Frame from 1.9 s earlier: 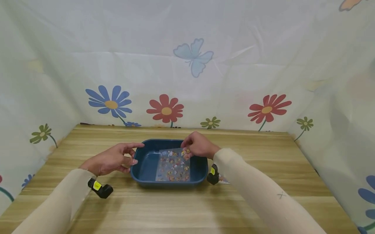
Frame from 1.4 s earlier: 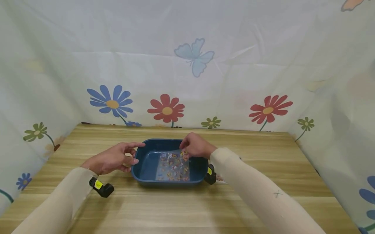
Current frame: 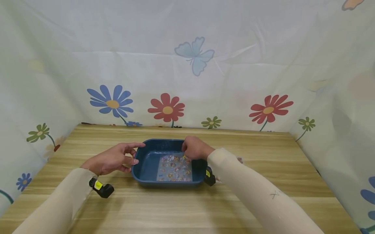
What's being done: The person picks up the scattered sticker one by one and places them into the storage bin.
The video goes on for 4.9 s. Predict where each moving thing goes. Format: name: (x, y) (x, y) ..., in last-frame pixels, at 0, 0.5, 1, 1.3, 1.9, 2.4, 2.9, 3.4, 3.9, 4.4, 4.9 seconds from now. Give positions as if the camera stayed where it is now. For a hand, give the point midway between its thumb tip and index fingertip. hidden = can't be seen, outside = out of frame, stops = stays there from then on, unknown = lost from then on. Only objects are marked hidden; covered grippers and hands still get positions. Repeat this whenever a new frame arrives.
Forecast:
right hand: (181, 152) (180, 151) (183, 150) (185, 148) (182, 145) (186, 142) (192, 142) (200, 142) (207, 144) (215, 148) (221, 150)

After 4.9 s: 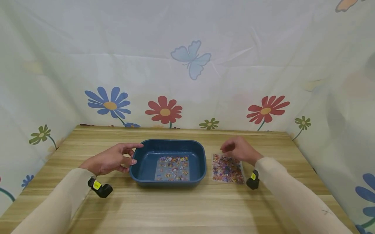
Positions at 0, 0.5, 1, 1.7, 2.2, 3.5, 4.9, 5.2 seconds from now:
clear sticker sheet with red and blue cartoons: (228, 168) (228, 168) (228, 168) (228, 168) (227, 167) (229, 163) (222, 155) (218, 156)
right hand: (218, 151) (221, 153) (225, 155) (226, 155) (226, 152) (227, 146) (219, 140) (217, 139)

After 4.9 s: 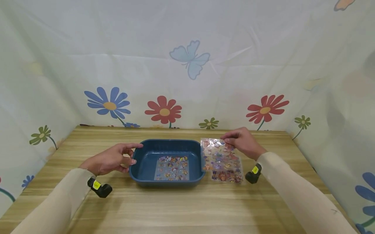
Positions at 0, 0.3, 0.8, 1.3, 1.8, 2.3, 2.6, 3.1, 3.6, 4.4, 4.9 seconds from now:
clear sticker sheet with red and blue cartoons: (220, 155) (217, 155) (210, 156) (202, 157) (195, 157) (189, 158) (185, 159) (178, 161) (174, 163) (172, 166) (171, 166)
right hand: (218, 139) (216, 139) (210, 139) (204, 139) (198, 140) (192, 141) (188, 141) (181, 142) (179, 144) (173, 149) (173, 150)

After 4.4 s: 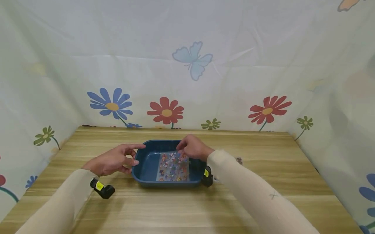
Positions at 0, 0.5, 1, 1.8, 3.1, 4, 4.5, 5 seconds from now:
right hand: (175, 149) (175, 150) (178, 152) (180, 153) (182, 149) (188, 144) (203, 145) (216, 147)

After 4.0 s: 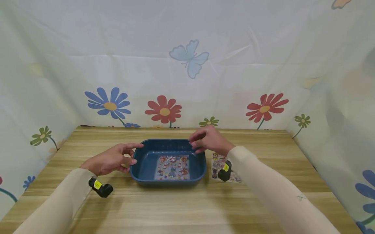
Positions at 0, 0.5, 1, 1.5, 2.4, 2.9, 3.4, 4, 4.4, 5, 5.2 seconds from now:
right hand: (186, 142) (201, 143) (215, 145) (224, 150) (229, 156) (230, 154) (231, 152) (230, 151) (231, 149) (231, 146) (230, 145)

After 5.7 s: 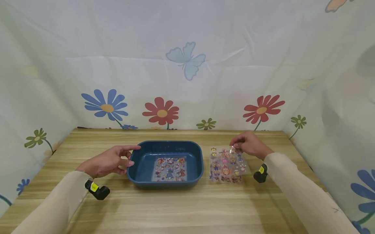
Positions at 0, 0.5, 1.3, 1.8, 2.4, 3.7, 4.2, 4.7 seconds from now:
clear sticker sheet with pink and yellow cartoons: (227, 163) (226, 161) (219, 159) (211, 159) (202, 158) (183, 161) (176, 163) (172, 165)
right hand: (228, 144) (226, 143) (219, 141) (211, 141) (203, 141) (187, 144) (181, 145) (176, 146)

